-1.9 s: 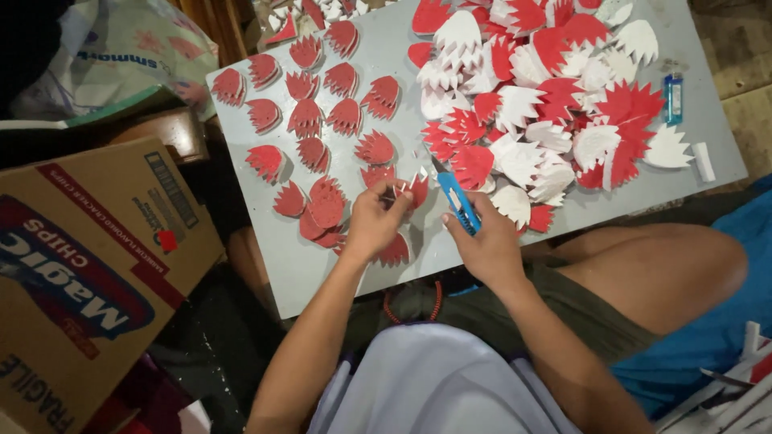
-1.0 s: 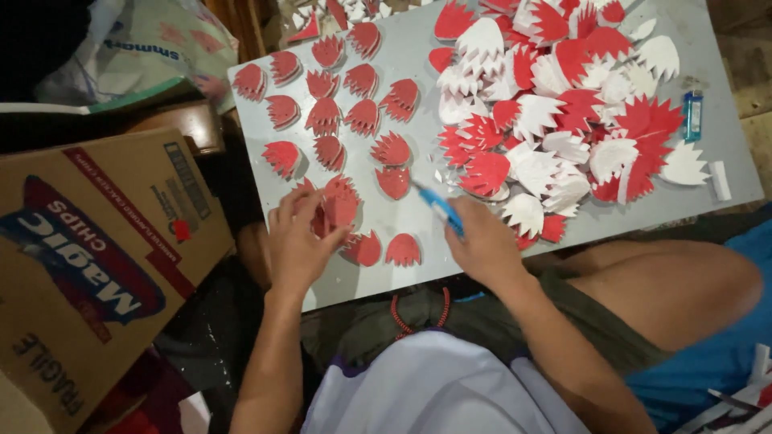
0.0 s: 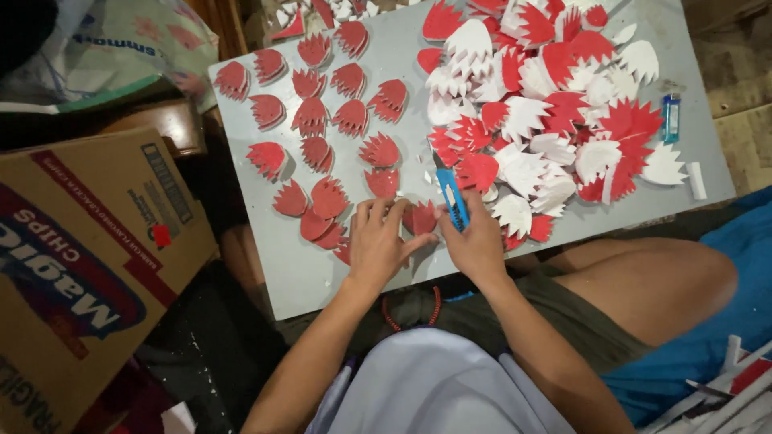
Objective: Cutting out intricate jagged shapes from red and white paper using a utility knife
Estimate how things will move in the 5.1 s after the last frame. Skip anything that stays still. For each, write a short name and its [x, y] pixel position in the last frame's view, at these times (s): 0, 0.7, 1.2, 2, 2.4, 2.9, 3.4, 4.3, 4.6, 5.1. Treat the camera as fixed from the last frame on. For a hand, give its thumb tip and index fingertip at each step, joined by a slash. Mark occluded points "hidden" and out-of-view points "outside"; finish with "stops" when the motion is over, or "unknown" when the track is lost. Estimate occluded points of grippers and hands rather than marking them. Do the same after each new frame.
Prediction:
blue utility knife: [452, 197] [443, 223] [441, 223] [437, 217] [436, 215] [443, 224] [446, 226] [441, 219] stops
red jagged cutout with white backing: [420, 218] [422, 212] [422, 212] [420, 210] [419, 207] [418, 210] [419, 210] [418, 206] stops
left hand: [433, 237]/[408, 203] [421, 219]/[421, 202] [420, 222]/[421, 201] [423, 217]/[418, 196] [419, 221]/[417, 196] [421, 225]/[409, 191] [424, 221]/[413, 198] [421, 215]/[414, 206] stops
right hand: [436, 213]/[447, 205] [459, 254]/[451, 219] [459, 253]/[448, 217] [455, 251]/[445, 216] [457, 250]/[444, 213] [467, 257]/[452, 222] [468, 261]/[455, 224] [466, 256]/[449, 216] [464, 255]/[449, 215] [458, 247]/[446, 212]

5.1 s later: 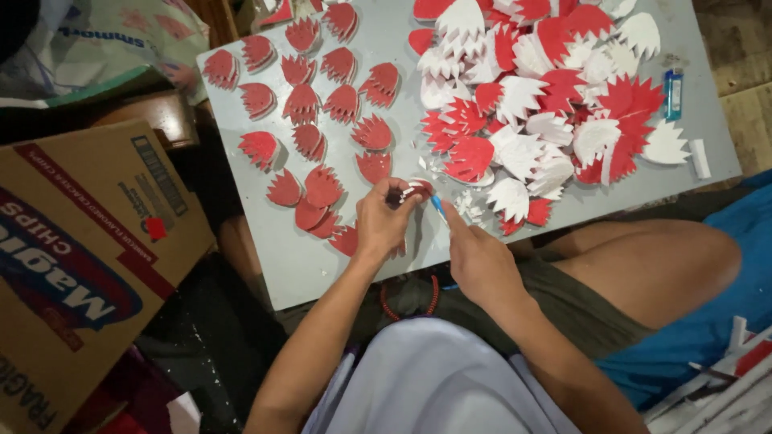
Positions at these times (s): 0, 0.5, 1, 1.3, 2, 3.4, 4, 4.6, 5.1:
blue utility knife: [438, 206] [436, 205] [433, 204] [435, 207] [434, 202] [440, 189] [433, 189] [473, 174] [456, 166]
red jagged cutout with white backing: [415, 192] [413, 190] [411, 190] [410, 187] [407, 184] [416, 170] [408, 168] [418, 205] [425, 189]
left hand: [420, 201]/[409, 192] [422, 199]/[415, 188] [422, 201]/[414, 187] [416, 195]/[411, 185] [415, 194]/[408, 185] [424, 181]/[418, 178] [425, 172]/[417, 163] [424, 208]/[419, 196] [368, 172]/[371, 163]
right hand: [457, 235]/[445, 200] [453, 236]/[443, 201] [449, 234]/[440, 198] [451, 240]/[442, 203] [449, 231]/[442, 196] [451, 221]/[448, 184] [445, 219]/[443, 181] [459, 197]/[466, 181] [436, 193]/[447, 175]

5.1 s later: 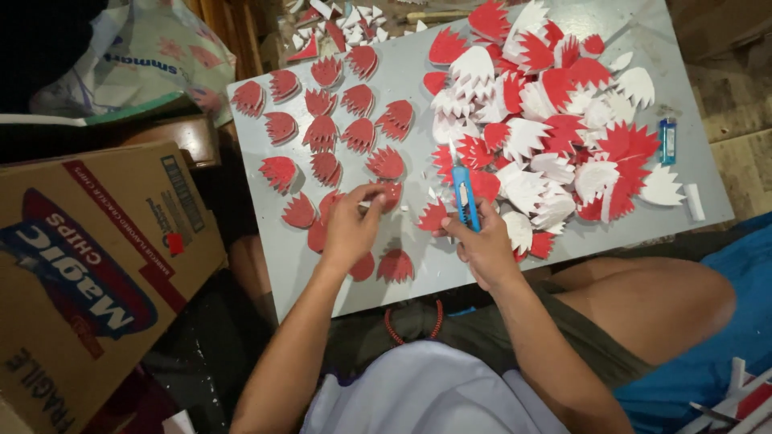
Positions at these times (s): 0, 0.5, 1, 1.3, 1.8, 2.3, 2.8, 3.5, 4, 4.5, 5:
blue utility knife: [464, 197] [466, 194] [443, 201] [445, 204] [445, 200] [445, 198] [444, 198] [456, 179] [437, 198] [469, 238] [452, 237]
red jagged cutout with white backing: [434, 217] [439, 213] [416, 211] [419, 212] [417, 211] [415, 211] [414, 211] [373, 209] [389, 213] [408, 221] [413, 214]
red jagged cutout with white backing: [386, 195] [387, 193] [399, 206] [405, 210] [409, 209] [408, 209] [406, 209] [366, 207] [381, 211] [401, 218] [409, 209]
left hand: [381, 199]/[384, 190] [387, 205]/[376, 190] [398, 215]/[391, 195] [400, 220]/[396, 198] [401, 221]/[401, 195] [408, 222]/[399, 193] [411, 223]/[399, 192] [379, 222]/[367, 182] [397, 225]/[390, 198] [407, 232]/[411, 198] [414, 225]/[419, 220]
right hand: [444, 221]/[456, 205] [446, 220]/[457, 203] [424, 222]/[434, 211] [427, 222]/[437, 208] [425, 226]/[437, 207] [431, 215]/[435, 204] [432, 216]/[435, 203] [441, 196]/[450, 185] [423, 216]/[435, 197] [459, 254]/[467, 239] [456, 265]/[458, 232]

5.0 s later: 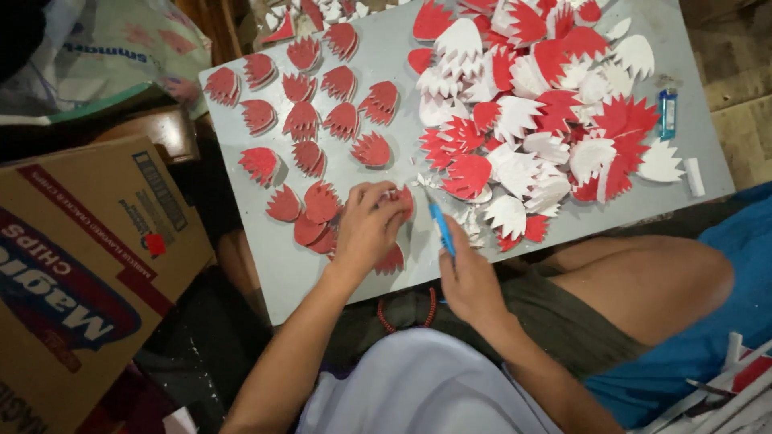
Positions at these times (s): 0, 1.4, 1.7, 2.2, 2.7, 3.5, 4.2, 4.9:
blue utility knife: [440, 225] [430, 230] [441, 230] [445, 243] [445, 244] [446, 247] [469, 260] [456, 252]
red jagged cutout with white backing: [399, 203] [402, 193] [410, 214] [416, 215] stops
left hand: [401, 214]/[406, 209] [411, 203]/[410, 187] [420, 215]/[417, 198] [427, 220]/[425, 202] [429, 220]/[426, 200] [429, 220]/[425, 202] [404, 219]/[433, 193] [416, 217]/[418, 198]
right hand: [444, 254]/[446, 219] [434, 251]/[430, 212] [445, 252]/[443, 214] [450, 266]/[447, 228] [453, 264]/[446, 227] [453, 272]/[450, 234] [471, 281]/[471, 237] [460, 268]/[456, 231]

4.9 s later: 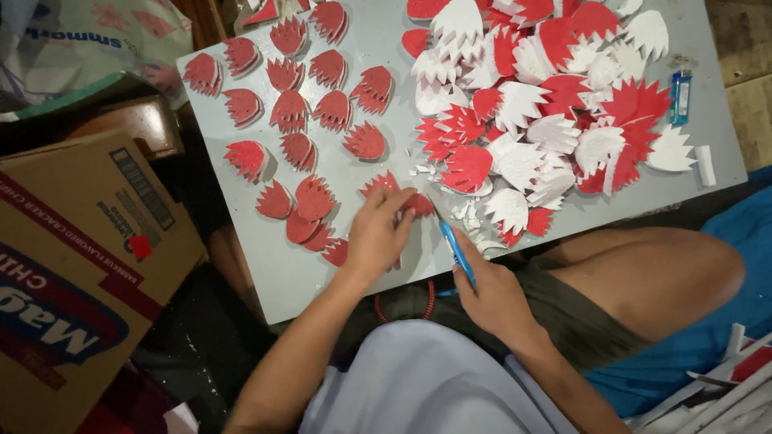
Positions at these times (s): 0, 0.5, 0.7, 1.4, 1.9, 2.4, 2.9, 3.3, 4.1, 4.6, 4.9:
blue utility knife: [456, 251] [456, 249] [453, 251] [453, 246] [485, 280] [470, 268] [473, 276] [447, 250] [443, 248] [461, 263] [454, 252]
left hand: [413, 214]/[415, 194] [415, 212]/[424, 206] [414, 211]/[423, 207] [413, 213]/[423, 208] [408, 217]/[418, 206] [421, 224]/[415, 205] [417, 229]/[420, 208] stops
right hand: [460, 269]/[455, 228] [462, 268]/[456, 227] [460, 270]/[453, 229] [460, 268]/[453, 230] [490, 305]/[486, 261] [475, 290]/[470, 245] [476, 298]/[469, 251] [455, 271]/[447, 228] [450, 266]/[441, 226] [467, 285]/[460, 241] [461, 271]/[454, 232]

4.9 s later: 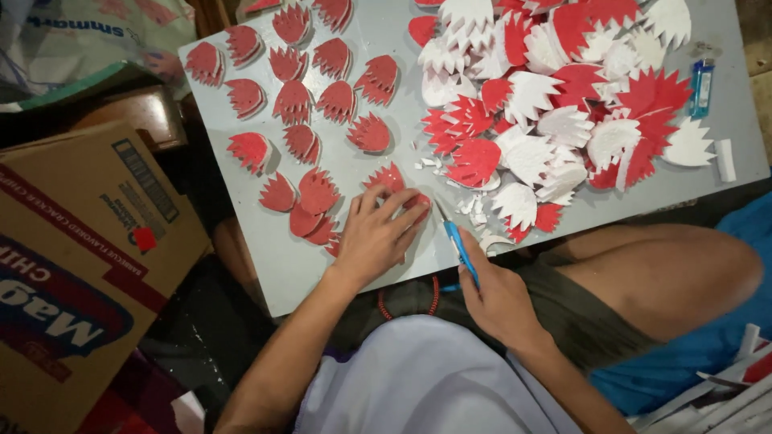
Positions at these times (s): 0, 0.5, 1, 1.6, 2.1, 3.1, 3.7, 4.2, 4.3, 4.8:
blue utility knife: [460, 250] [468, 201] [453, 206] [448, 209] [462, 204] [431, 222] [432, 221] [428, 218] [427, 216] [425, 212]
red jagged cutout with white backing: [416, 206] [424, 234] [382, 192] [392, 182] [393, 191] [393, 182] stops
left hand: [418, 225]/[426, 205] [422, 248]/[426, 222] [380, 216]/[388, 181] [375, 199]/[403, 174] [395, 212]/[393, 173] [404, 199]/[396, 165] [404, 196]/[405, 173] stops
right hand: [466, 269]/[460, 229] [441, 230]/[457, 222] [434, 230]/[445, 222] [434, 228]/[441, 225] [450, 220]/[462, 196] [438, 243]/[432, 207] [439, 240]/[433, 206] [437, 237]/[429, 206] stops

